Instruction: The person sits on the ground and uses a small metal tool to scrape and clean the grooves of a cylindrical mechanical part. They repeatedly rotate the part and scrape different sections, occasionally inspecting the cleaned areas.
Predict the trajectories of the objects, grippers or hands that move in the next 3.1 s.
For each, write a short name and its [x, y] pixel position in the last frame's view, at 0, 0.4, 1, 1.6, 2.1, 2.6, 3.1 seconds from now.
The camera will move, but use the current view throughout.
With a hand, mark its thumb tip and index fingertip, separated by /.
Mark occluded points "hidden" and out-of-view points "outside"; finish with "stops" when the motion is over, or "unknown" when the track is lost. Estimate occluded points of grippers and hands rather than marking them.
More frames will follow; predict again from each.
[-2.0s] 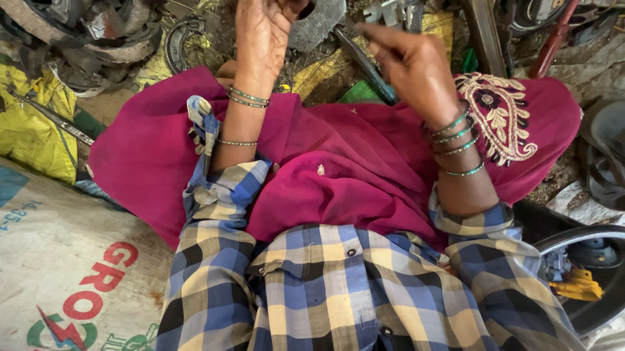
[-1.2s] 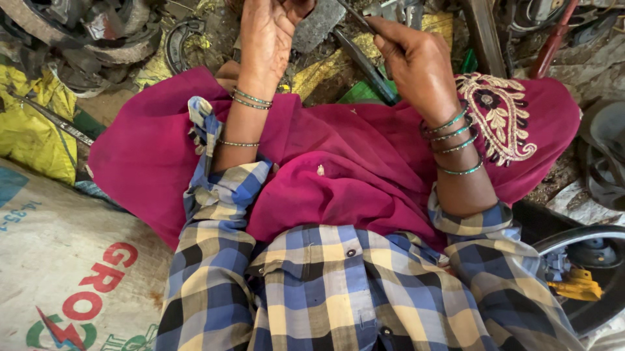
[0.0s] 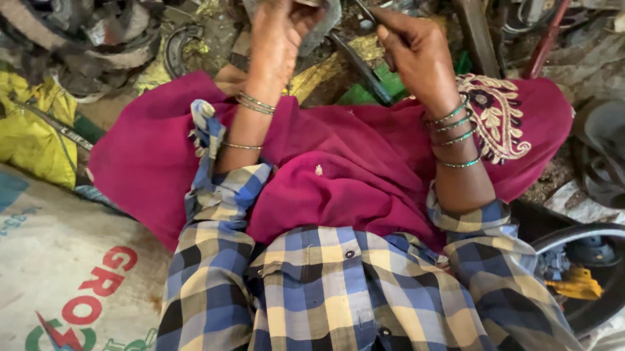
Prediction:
grooved metal piston: [309, 3] [299, 7] [300, 7] [293, 5] [300, 5] [306, 3] [316, 11]
dark-handled screwdriver: [379, 27] [369, 31] [364, 32] [361, 32] [364, 41] [385, 24] [392, 53]
left hand: outside outside outside outside outside outside outside/[317, 10]
right hand: [375, 30]/[367, 10] [372, 39]/[365, 21] [368, 41]/[362, 21] [366, 42]/[360, 22] [364, 52]/[357, 33] [384, 19]/outside [368, 14]/outside

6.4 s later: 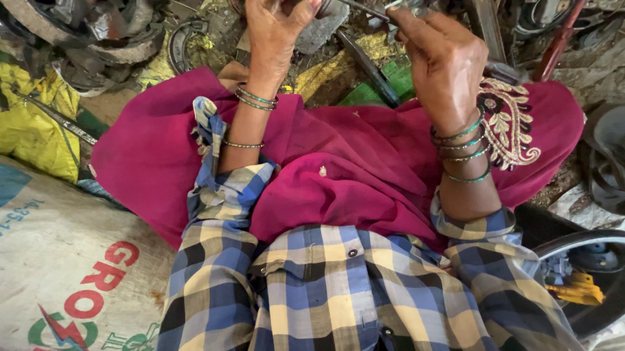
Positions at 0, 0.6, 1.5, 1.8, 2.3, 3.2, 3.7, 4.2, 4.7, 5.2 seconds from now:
grooved metal piston: [311, 6] [316, 5] [324, 12] [325, 15] [338, 11] [362, 18] [365, 21] [369, 24] [373, 14] [373, 21]
dark-handled screwdriver: [415, 31] [423, 35] [430, 28] [442, 38] [445, 45] stops
left hand: [312, 6]/outside [311, 2]/outside [310, 5]/outside [314, 7]/[315, 10] [324, 14]/outside [350, 29]/[352, 9] [354, 25]/outside [355, 27]/outside [350, 16]/[346, 5] [344, 19]/[335, 2]
right hand: [409, 36]/[396, 13] [417, 37]/[395, 0] [411, 27]/[402, 7] [415, 24]/[403, 2] [389, 10]/outside [370, 30]/outside [372, 29]/[376, 0] [376, 29]/[377, 10] [368, 31]/outside [354, 36]/[384, 0]

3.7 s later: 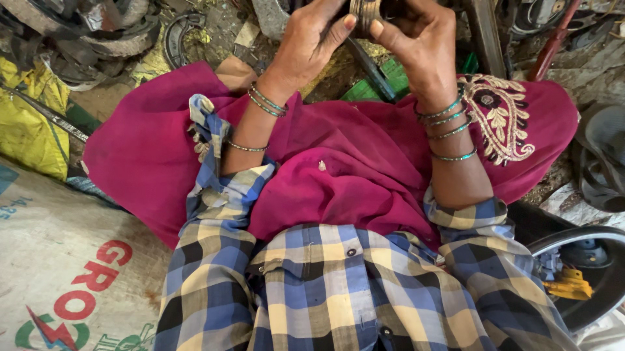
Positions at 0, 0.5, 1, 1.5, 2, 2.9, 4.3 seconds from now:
grooved metal piston: [366, 17] [370, 20] [374, 10] [374, 17] [368, 18] [367, 16] outside
left hand: [355, 20]/outside [356, 22]/outside [351, 11]/[347, 0] [344, 15]/outside [329, 10]/[324, 1] [336, 1]/[337, 2] [340, 6]/outside
right hand: [373, 25]/outside [377, 25]/[378, 7] [368, 27]/outside [355, 32]/outside [362, 37]/outside [401, 5]/outside outside

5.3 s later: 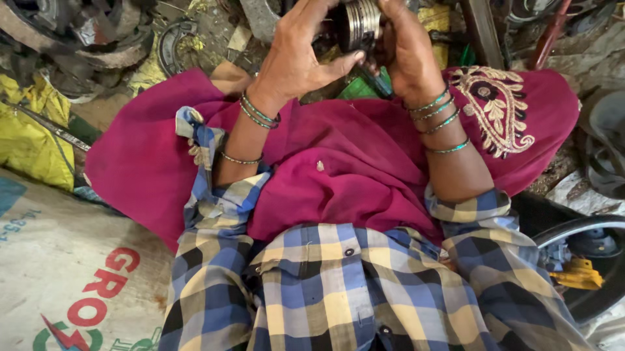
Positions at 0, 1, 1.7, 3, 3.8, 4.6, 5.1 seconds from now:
grooved metal piston: [358, 25] [356, 28] [355, 22] [356, 7] [362, 4] outside [325, 43]
left hand: [359, 54]/outside [359, 54]/outside [354, 40]/[356, 6] outside [325, 13]/[330, 6] unknown
right hand: outside/[368, 2] outside/[369, 20] outside/[370, 12] [354, 23]/outside [382, 1]/outside outside [350, 19]/[330, 35]

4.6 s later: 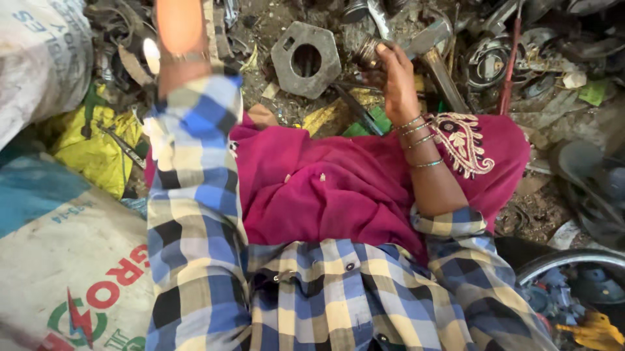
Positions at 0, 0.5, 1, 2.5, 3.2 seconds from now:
grooved metal piston: [369, 54] [330, 94] [325, 115] [326, 129] [339, 112]
right hand: [383, 48]/[379, 41] [348, 77]/[335, 90] [345, 111]/[336, 109] [342, 137]/[332, 113] [357, 104]/[347, 96]

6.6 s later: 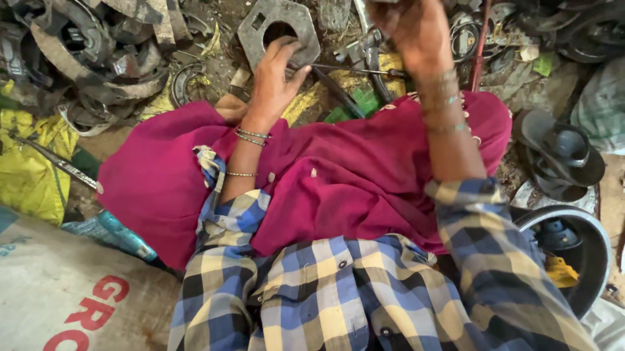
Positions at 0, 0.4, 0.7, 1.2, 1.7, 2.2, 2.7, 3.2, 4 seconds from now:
grooved metal piston: [387, 12] [336, 33] [320, 43] [317, 47] [313, 49] [314, 51] [315, 55] [319, 63] [315, 65]
left hand: [311, 66]/[302, 40] [329, 71]/[309, 31] [322, 67]/[301, 31] [314, 62]/[296, 33] [322, 72]/[298, 28] [324, 74]/[298, 30] [327, 76]/[301, 37] [331, 82]/[311, 39] [320, 77]/[305, 49]
right hand: outside [362, 26]/[338, 29] [336, 52]/[322, 34] [340, 42]/[320, 33] [337, 46]/[323, 31] [337, 45]/[321, 35] [337, 44]/[320, 40] [335, 43]/[319, 47] [328, 52]/[321, 54]

